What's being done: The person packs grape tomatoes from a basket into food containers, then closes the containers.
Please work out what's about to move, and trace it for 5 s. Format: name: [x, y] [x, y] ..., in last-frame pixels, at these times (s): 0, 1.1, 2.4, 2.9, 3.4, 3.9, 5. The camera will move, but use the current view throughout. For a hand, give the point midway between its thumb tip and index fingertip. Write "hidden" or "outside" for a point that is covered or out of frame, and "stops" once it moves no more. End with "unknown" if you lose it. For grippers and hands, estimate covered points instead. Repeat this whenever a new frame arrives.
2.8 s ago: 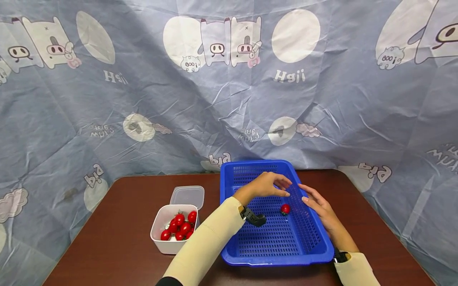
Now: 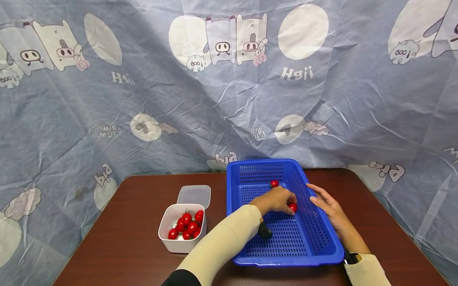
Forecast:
red grape tomato: [293, 207] [291, 203] [241, 179] [211, 181] [190, 190] [178, 203] [179, 226]
left hand: [300, 210] [299, 207] [250, 181] [220, 182] [199, 190] [186, 204] [184, 224]

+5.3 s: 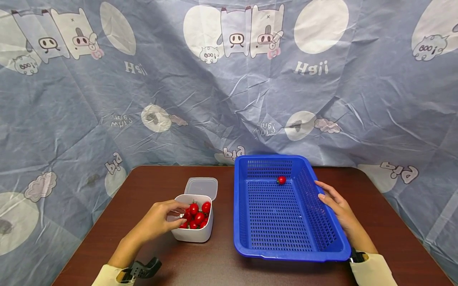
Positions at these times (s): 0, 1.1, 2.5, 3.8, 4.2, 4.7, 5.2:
left hand: [192, 215] [200, 201] [255, 161] [294, 167] [295, 172] [294, 180] [292, 184]

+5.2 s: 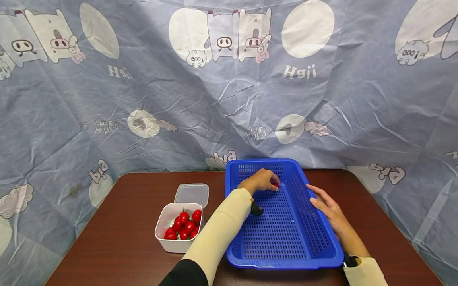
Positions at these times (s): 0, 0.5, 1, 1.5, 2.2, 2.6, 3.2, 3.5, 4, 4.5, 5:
red grape tomato: [276, 185] [275, 190] [275, 190] [279, 186] [282, 183] [279, 179] [257, 177] [241, 180] [209, 192] [190, 204] [184, 217]
left hand: [284, 188] [284, 193] [284, 193] [286, 189] [290, 185] [288, 181] [265, 178] [249, 182] [217, 193] [197, 205] [191, 216]

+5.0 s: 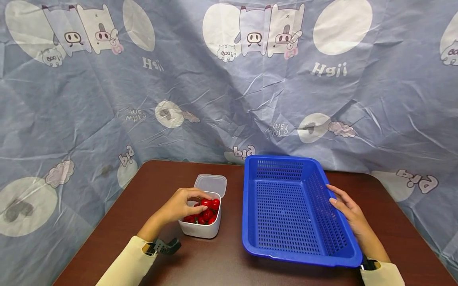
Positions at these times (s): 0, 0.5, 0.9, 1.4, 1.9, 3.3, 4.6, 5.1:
left hand: [213, 204] [211, 208] [210, 207] [210, 207] [204, 201] [184, 156] [194, 163] [198, 164]
right hand: [336, 194] [337, 194] [337, 194] [339, 194] [363, 189] [259, 130] [227, 158] [229, 159]

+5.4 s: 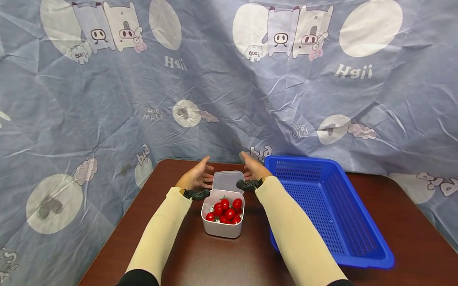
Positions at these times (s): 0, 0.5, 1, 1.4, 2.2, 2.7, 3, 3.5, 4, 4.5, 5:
translucent square container lid: [228, 181] [227, 177] [227, 171] [228, 165] [227, 174] [225, 178] [226, 179] [223, 195] [222, 205] stops
left hand: [216, 164] [215, 164] [216, 159] [214, 154] [211, 164] [209, 175] [209, 178] [207, 191] [206, 200] [206, 201] [218, 205]
right hand: [250, 158] [249, 161] [248, 157] [250, 151] [252, 165] [251, 172] [252, 176] [251, 190] [248, 200] [245, 203] [236, 207]

